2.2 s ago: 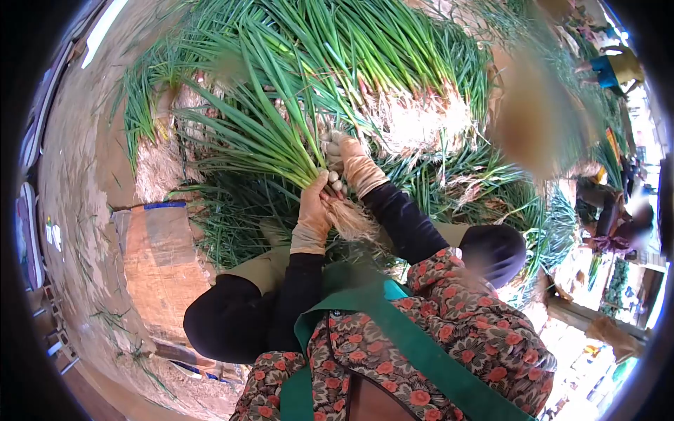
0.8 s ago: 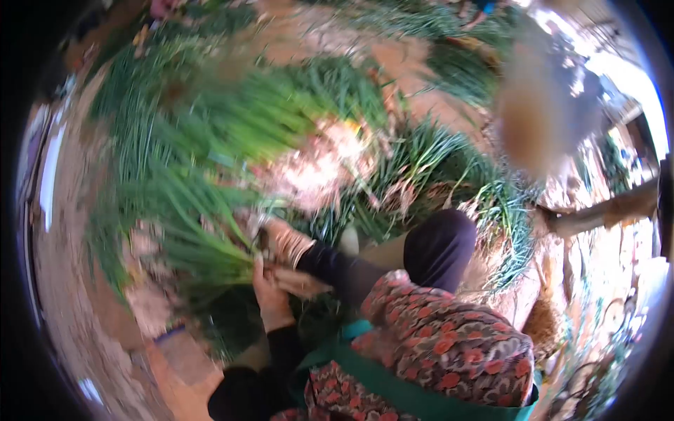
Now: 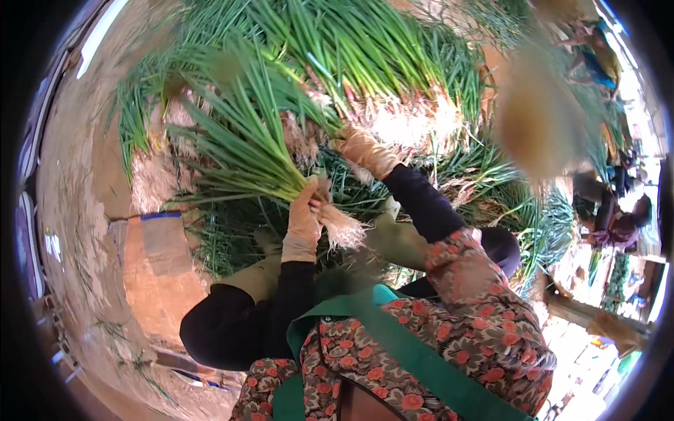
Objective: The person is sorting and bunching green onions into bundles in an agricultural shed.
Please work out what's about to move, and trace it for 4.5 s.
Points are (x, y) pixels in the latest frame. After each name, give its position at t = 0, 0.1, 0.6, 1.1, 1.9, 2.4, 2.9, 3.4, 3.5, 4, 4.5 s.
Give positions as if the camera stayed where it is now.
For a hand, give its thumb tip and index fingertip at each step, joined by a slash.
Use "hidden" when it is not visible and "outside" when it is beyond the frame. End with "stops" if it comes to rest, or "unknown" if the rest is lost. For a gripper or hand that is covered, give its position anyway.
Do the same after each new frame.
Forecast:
bunch of green onions: (274, 174) (275, 171) (282, 173) (282, 175) (237, 179) (272, 177) (270, 180) (275, 177) (269, 174) (277, 172) (270, 178)
left hand: (314, 179)/(316, 189) (316, 183)/(315, 197) (321, 187)/(325, 191) (319, 182)/(325, 187) (255, 209)/(262, 202) (311, 183)/(320, 186) (314, 185)/(322, 190) (308, 186)/(319, 190) (304, 185)/(314, 183) (316, 185)/(322, 184) (312, 190)/(317, 195)
right hand: (333, 146)/(336, 138) (319, 160)/(319, 154) (327, 156)/(326, 150) (328, 153)/(325, 161) (332, 205)/(329, 199) (341, 205)/(335, 195) (325, 151)/(319, 155) (326, 188)/(330, 184) (343, 188)/(343, 181) (341, 191)/(342, 181) (308, 152)/(306, 161)

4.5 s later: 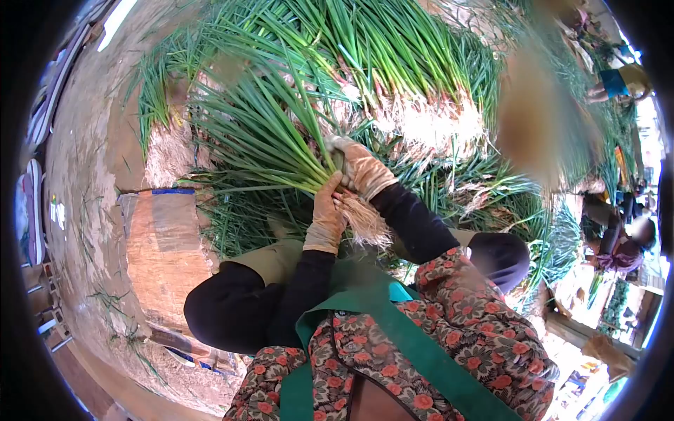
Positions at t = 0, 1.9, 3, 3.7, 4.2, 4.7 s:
bunch of green onions: (295, 160) (292, 158) (278, 162) (288, 167) (298, 157) (304, 156)
left hand: (336, 176)/(340, 182) (328, 176)/(335, 171) (307, 175)/(314, 167) (323, 176)/(328, 177) (322, 177)/(341, 166) (330, 175)/(345, 171)
right hand: (336, 138)/(333, 147) (356, 147)/(357, 140) (385, 170)/(391, 159) (329, 156)/(333, 158) (338, 130)/(330, 138) (347, 156)/(339, 141)

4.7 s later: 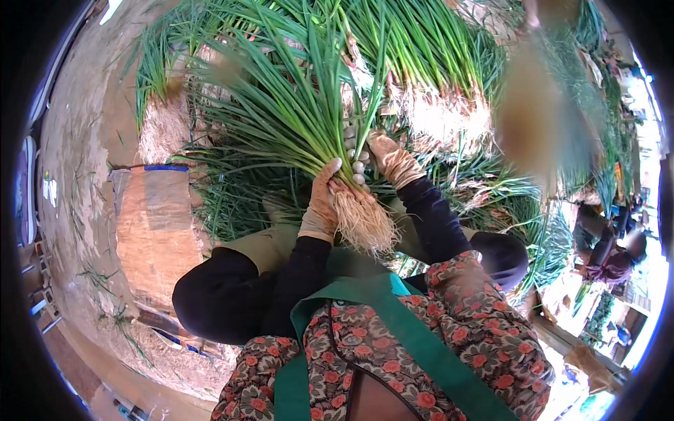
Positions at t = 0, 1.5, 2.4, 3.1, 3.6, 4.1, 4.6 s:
bunch of green onions: (311, 139) (263, 111) (292, 129) (274, 119) (241, 124) (240, 131) (271, 129)
left hand: (337, 162)/(353, 158) (300, 151)/(318, 133) (329, 149)/(338, 150) (304, 142)/(315, 143) (279, 151)/(288, 143) (287, 140)/(303, 134) (315, 145)/(326, 145)
right hand: (356, 143)/(348, 126) (379, 161)/(374, 159) (351, 127)/(343, 143) (316, 101)/(313, 116) (359, 80)/(355, 77) (335, 139)/(331, 124) (333, 133)/(330, 128)

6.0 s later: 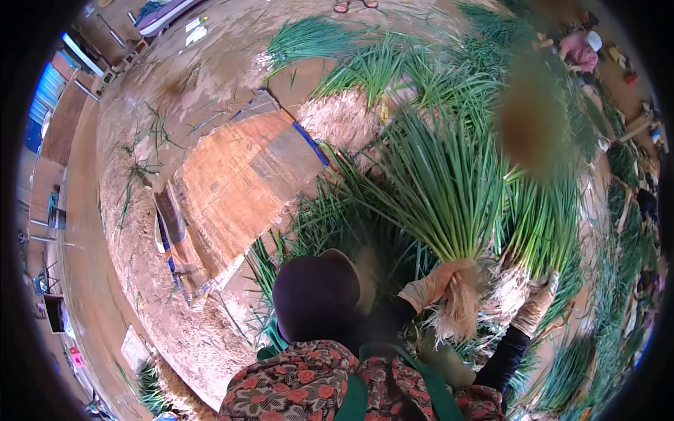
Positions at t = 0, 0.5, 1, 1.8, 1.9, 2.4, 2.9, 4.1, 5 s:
bunch of green onions: (451, 221) (458, 234) (455, 244) (460, 251) (458, 249) (460, 217) (462, 215) (450, 227) (447, 225)
left hand: (472, 258)/(472, 267) (473, 275)/(469, 281) (466, 283)/(468, 284) (468, 283)/(471, 292) (462, 280)/(465, 288) (458, 251)/(472, 245) (461, 244)/(474, 242) (467, 259)/(467, 268) (469, 258)/(464, 268)
right hand: (553, 272)/(550, 266) (487, 300)/(482, 293) (475, 282)/(478, 272) (483, 266)/(473, 267) (476, 265)/(477, 266) (477, 266)/(480, 255) (469, 218)/(481, 200) (541, 232)/(542, 227) (481, 311)/(481, 308)

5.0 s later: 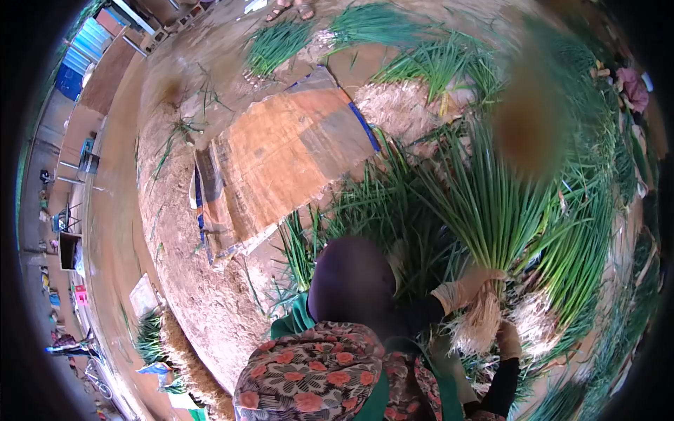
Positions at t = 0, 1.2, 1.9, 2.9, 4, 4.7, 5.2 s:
bunch of green onions: (490, 234) (493, 247) (502, 228) (488, 235) (486, 236) (498, 220) (496, 240)
left hand: (504, 271)/(496, 281) (503, 285)/(502, 294) (493, 251)/(512, 254) (484, 262)/(491, 271) (490, 268)/(497, 273) (500, 253)/(513, 259) (502, 267)/(507, 274)
right hand: (497, 329)/(497, 325) (520, 286)/(514, 281) (484, 334)/(485, 324) (497, 295)/(498, 287) (503, 273)/(508, 259) (554, 197)/(558, 199) (517, 275)/(512, 269)

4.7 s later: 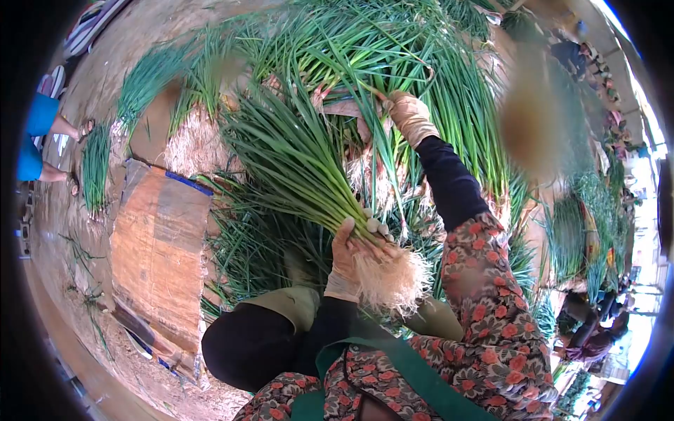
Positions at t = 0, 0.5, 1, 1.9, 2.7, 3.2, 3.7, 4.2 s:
bunch of green onions: (321, 192) (338, 209) (352, 232) (345, 231) (325, 230) (318, 231) (330, 219) (339, 226)
left hand: (349, 221)/(373, 211) (367, 228)/(382, 226) (366, 252)/(385, 257) (370, 254)/(384, 251) (364, 250)/(367, 256) (344, 256)/(367, 256) (350, 247)/(373, 238) (354, 247)/(373, 241)
right hand: (385, 101)/(392, 97) (395, 217)/(388, 211) (393, 232)/(378, 236) (402, 275)/(392, 262) (371, 232)/(369, 220) (391, 223)/(390, 217) (360, 145)/(368, 137) (386, 281)/(382, 258)

